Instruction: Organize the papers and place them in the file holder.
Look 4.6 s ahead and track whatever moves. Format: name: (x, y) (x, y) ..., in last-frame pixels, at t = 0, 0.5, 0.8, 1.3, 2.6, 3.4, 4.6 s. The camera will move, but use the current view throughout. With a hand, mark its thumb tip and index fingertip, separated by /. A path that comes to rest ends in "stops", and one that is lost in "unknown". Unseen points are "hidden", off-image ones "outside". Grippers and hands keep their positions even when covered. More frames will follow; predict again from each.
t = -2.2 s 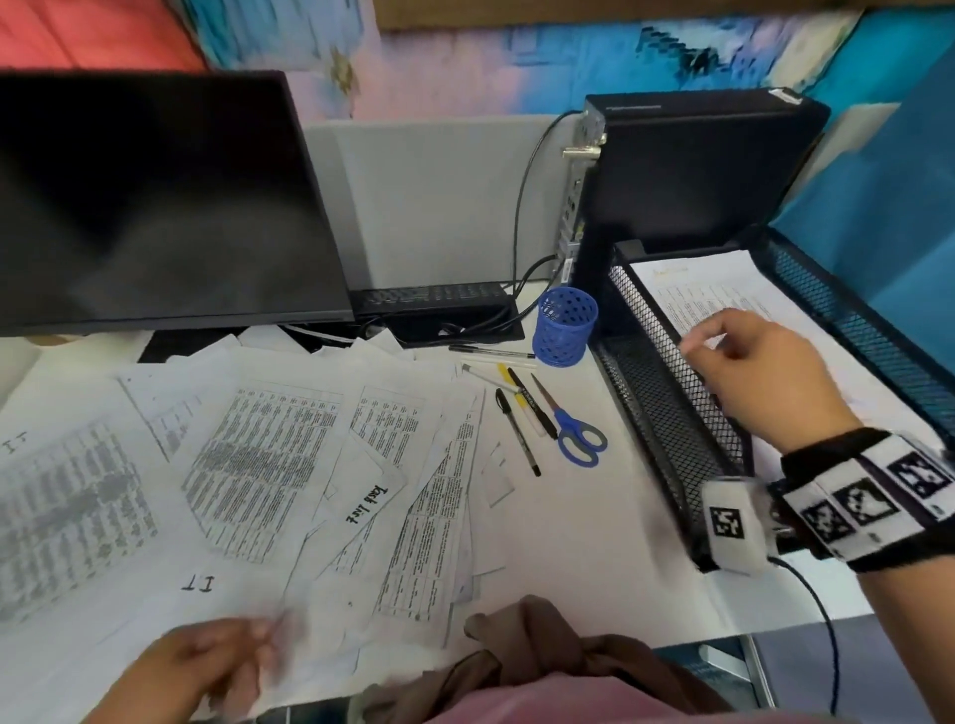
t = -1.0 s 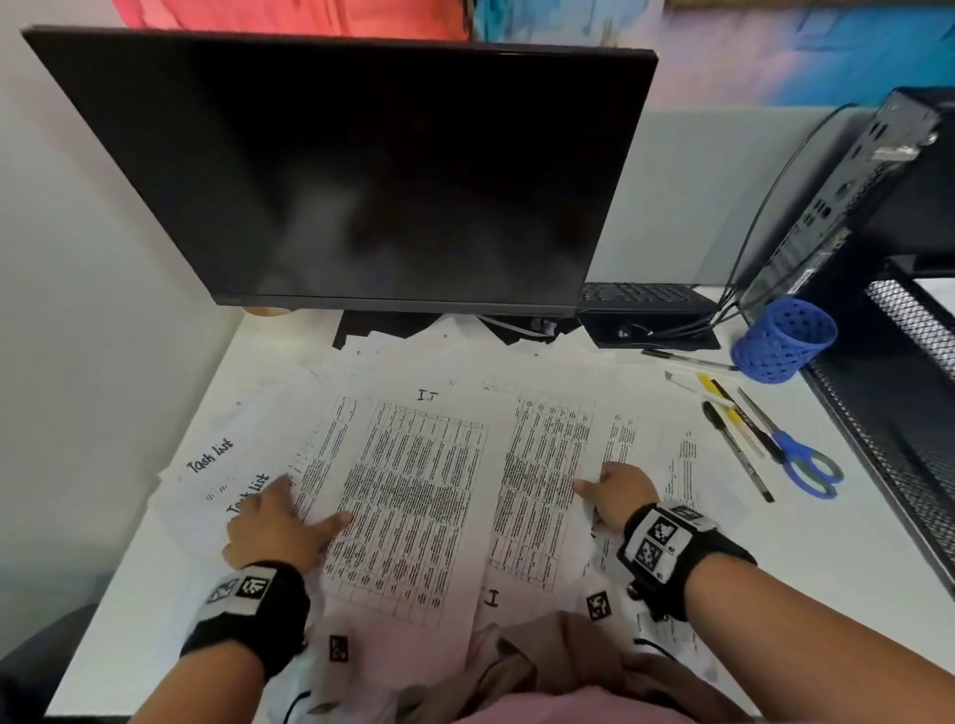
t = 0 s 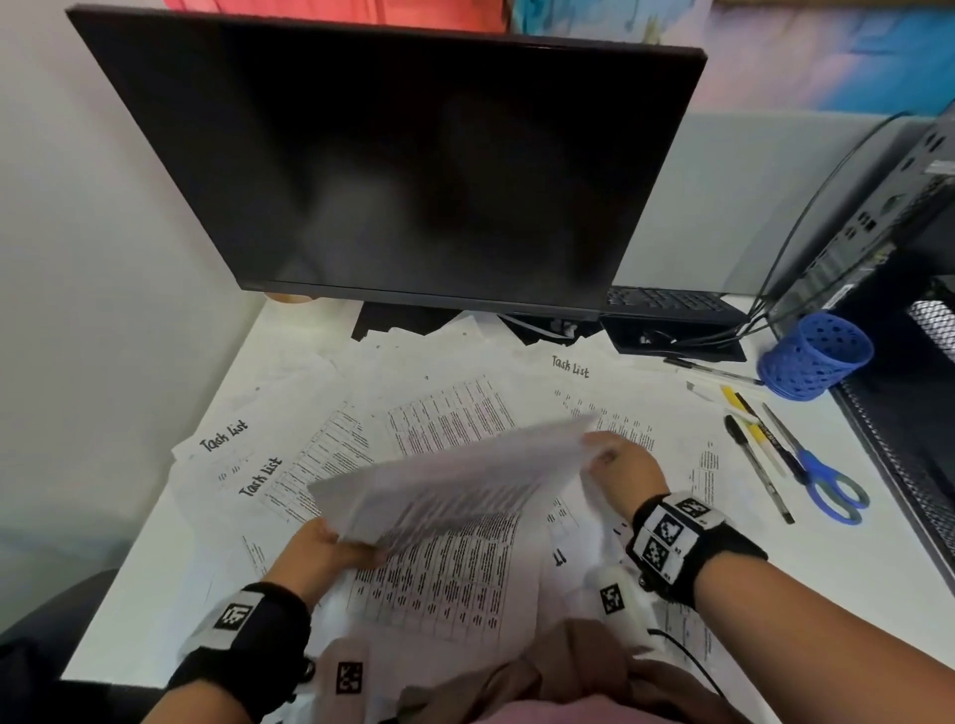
stack of printed papers marked I.T: (445, 530) (446, 525) (438, 488) (454, 545) (497, 506) (512, 479) (551, 371)
left hand: (403, 562)/(389, 531) (399, 527)/(391, 517) (371, 497)/(354, 468) (413, 587)/(416, 556) (430, 436)/(421, 437) (434, 449)/(440, 423) (458, 366)/(441, 315)
right hand: (595, 461)/(579, 446) (563, 485)/(558, 480) (542, 507)/(523, 497) (582, 459)/(593, 442) (685, 421)/(673, 422) (646, 461)/(632, 464) (630, 415)/(652, 369)

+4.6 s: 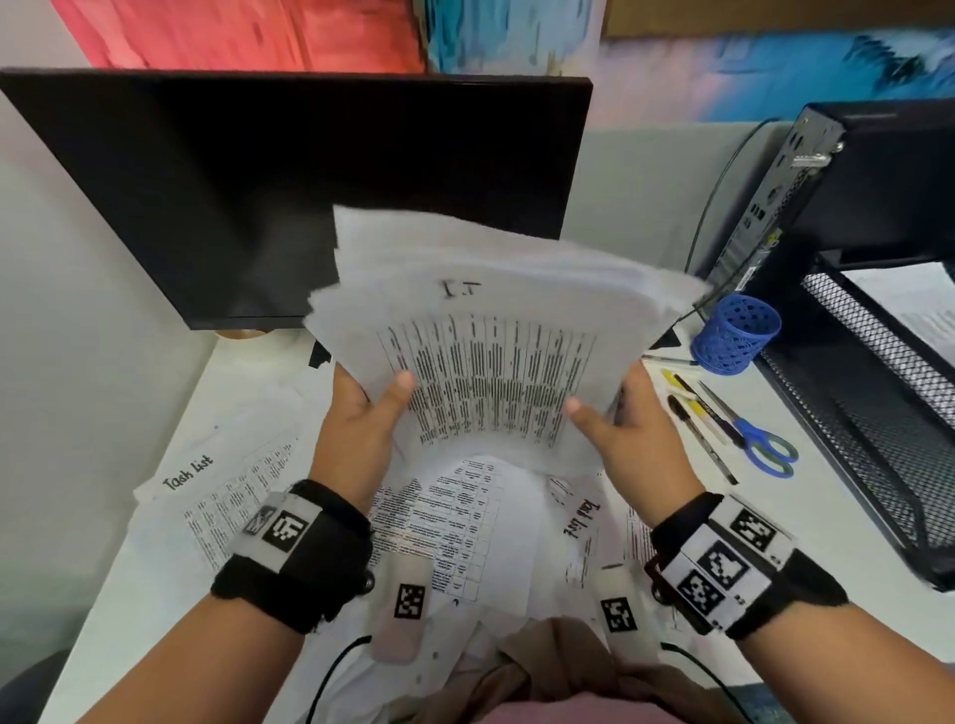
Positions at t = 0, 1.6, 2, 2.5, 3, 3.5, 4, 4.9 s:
stack of printed papers marked I.T: (492, 366) (511, 344) (601, 388) hidden hidden hidden (857, 283) (857, 283)
stack of hole-punched task list papers: hidden hidden hidden (392, 506) (392, 506) (392, 506) (392, 506) (410, 501)
left hand: (407, 371)/(386, 326) (428, 356)/(432, 322) (504, 375)/(519, 384) unknown
right hand: (568, 397)/(583, 353) (607, 401)/(603, 368) (708, 422)/(701, 395) unknown

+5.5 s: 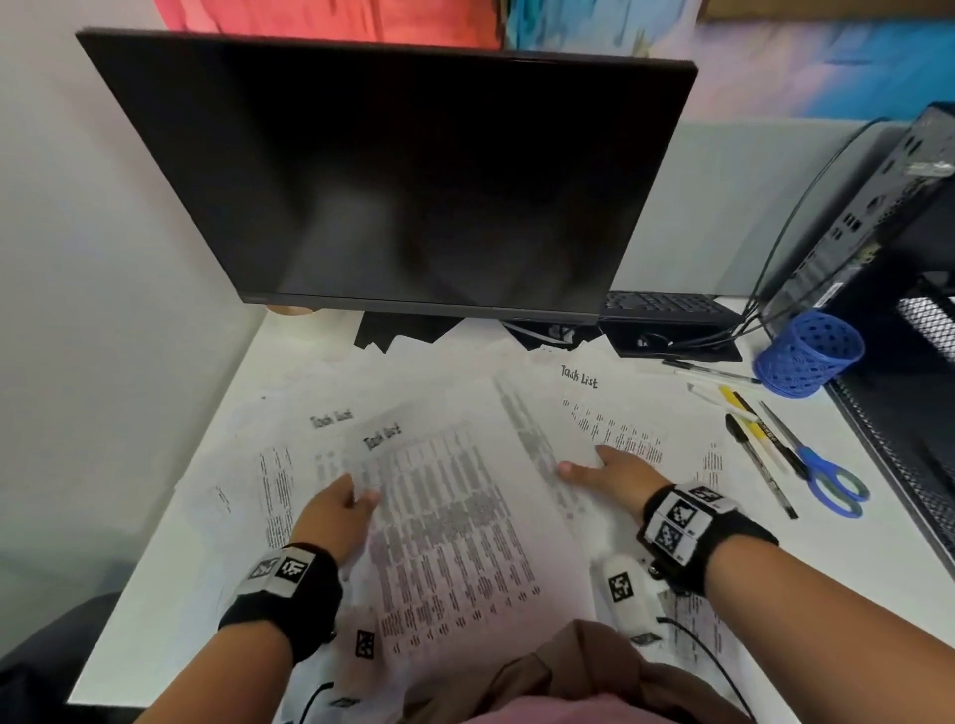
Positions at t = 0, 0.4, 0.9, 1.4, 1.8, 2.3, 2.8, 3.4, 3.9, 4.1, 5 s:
stack of hole-punched task list papers: (445, 522) (446, 507) (471, 483) (690, 373) (511, 458) (465, 506) (452, 549) (370, 496) (410, 494) (411, 488) (466, 431)
left hand: (374, 486)/(366, 509) (370, 488)/(350, 501) (415, 485)/(363, 488) (341, 482)/(322, 494) (414, 423)/(403, 451) (434, 527)/(420, 488) (415, 577)/(416, 535) (308, 501)/(276, 510) (350, 498)/(312, 500) (353, 489)/(324, 491) unknown
right hand: (558, 465)/(574, 457) (593, 487)/(603, 484) (608, 484)/(614, 482) (770, 409)/(766, 410) (602, 475)/(602, 450) (619, 448)/(601, 466) (549, 502)/(542, 495) (537, 502)/(533, 496) (564, 508)/(553, 507) (561, 513)/(551, 509) unknown

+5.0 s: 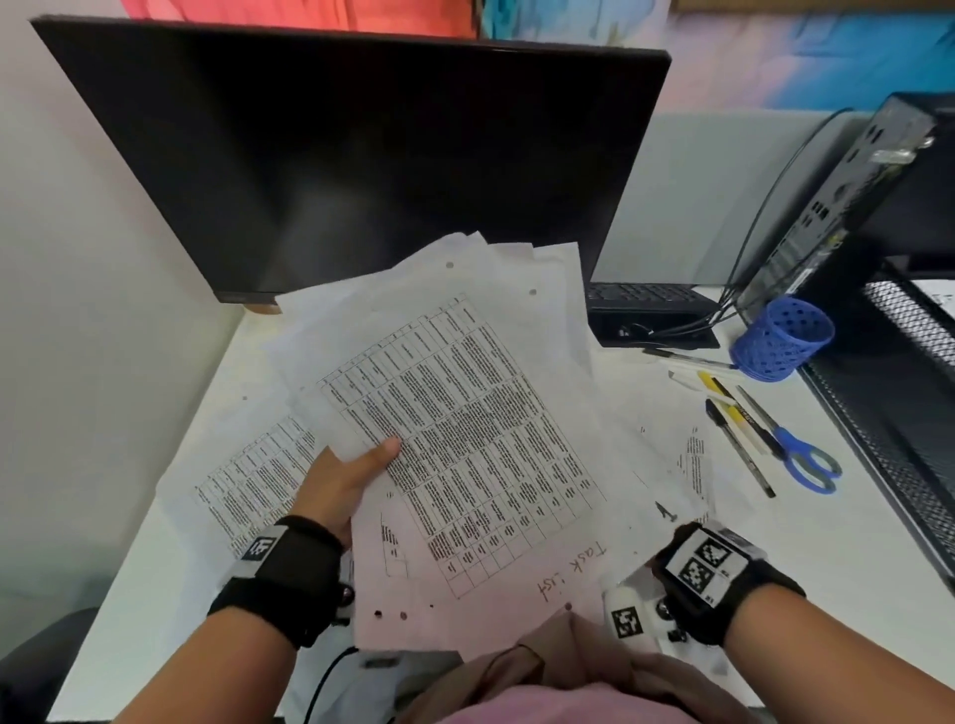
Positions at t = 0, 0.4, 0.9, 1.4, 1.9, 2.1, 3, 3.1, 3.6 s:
stack of hole-punched task list papers: (451, 424) (485, 386) (636, 316) (659, 385) (632, 373) (614, 389) (606, 374) (606, 362) (594, 367)

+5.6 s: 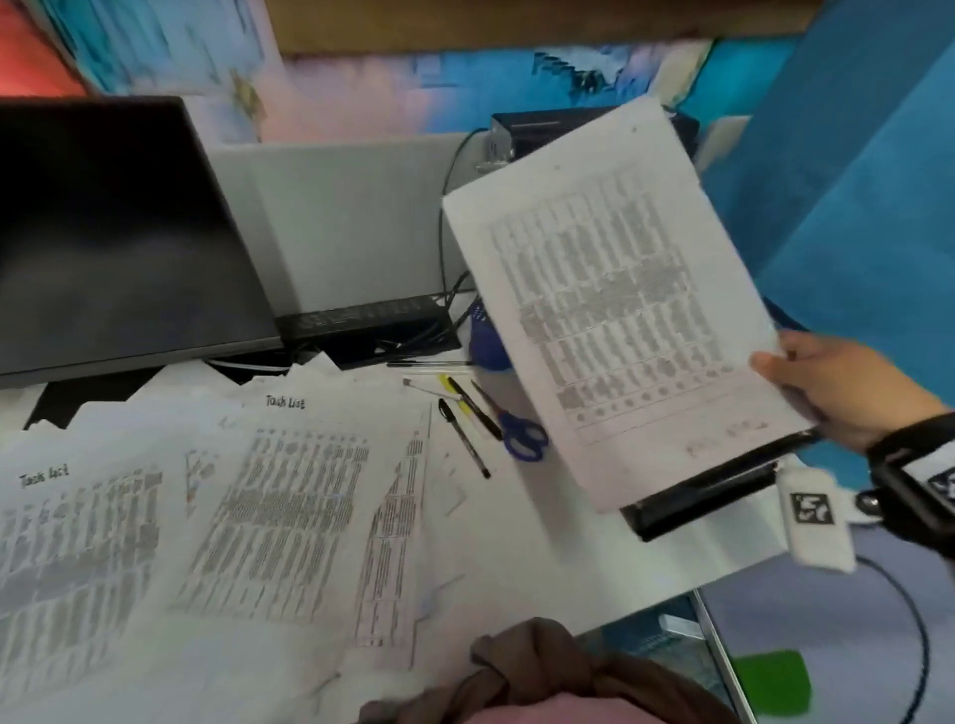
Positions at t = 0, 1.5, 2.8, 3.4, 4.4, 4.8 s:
stack of papers headed Task List in black: (281, 515) (281, 515) (285, 519) (343, 474) (409, 411) (395, 421)

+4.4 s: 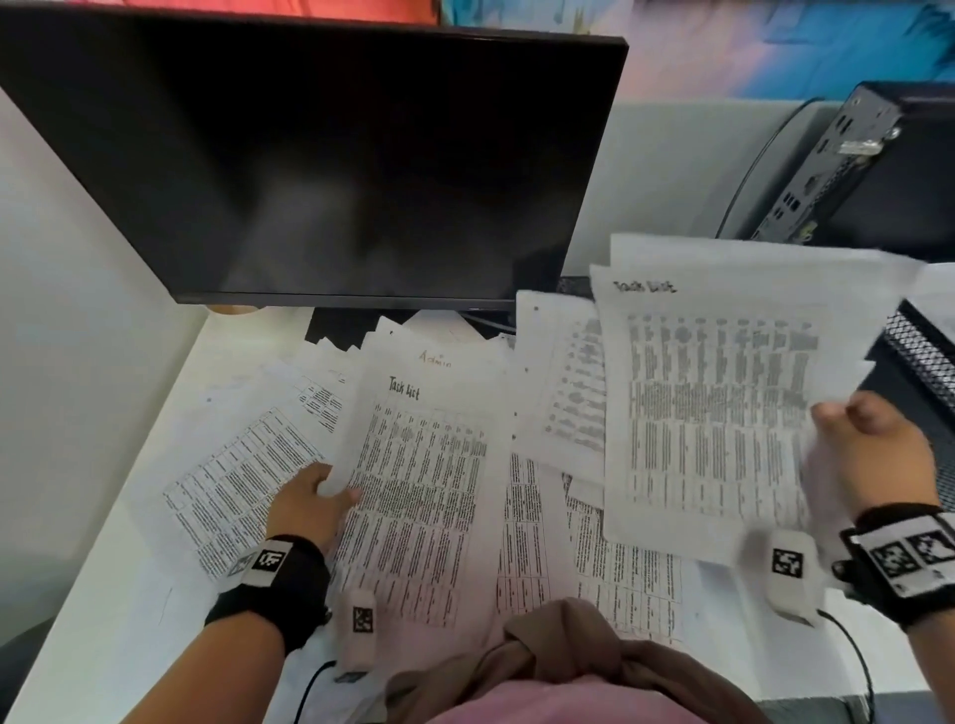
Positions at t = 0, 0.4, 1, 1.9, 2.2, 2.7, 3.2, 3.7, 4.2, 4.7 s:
stack of papers headed Task List in black: (713, 411) (686, 416) (532, 479) (593, 411) (658, 381) (505, 429) (492, 368) (502, 370) (489, 378) (484, 368)
left hand: (359, 487)/(344, 479) (357, 509)/(340, 482) (403, 508)/(403, 493) (363, 463)/(359, 456) (297, 449)/(286, 447) (426, 453)/(415, 450) (411, 415)/(394, 386) (428, 369)/(411, 331) (381, 362)/(357, 344) (389, 376)/(395, 365)
right hand: (823, 406)/(810, 406) (779, 425)/(779, 449) (613, 422)/(611, 428) (677, 331)/(670, 357) (760, 303)/(754, 324) (612, 365)/(632, 365) (594, 357)/(601, 316) (624, 326)/(633, 283) (592, 363)/(604, 316) (565, 370)/(579, 304)

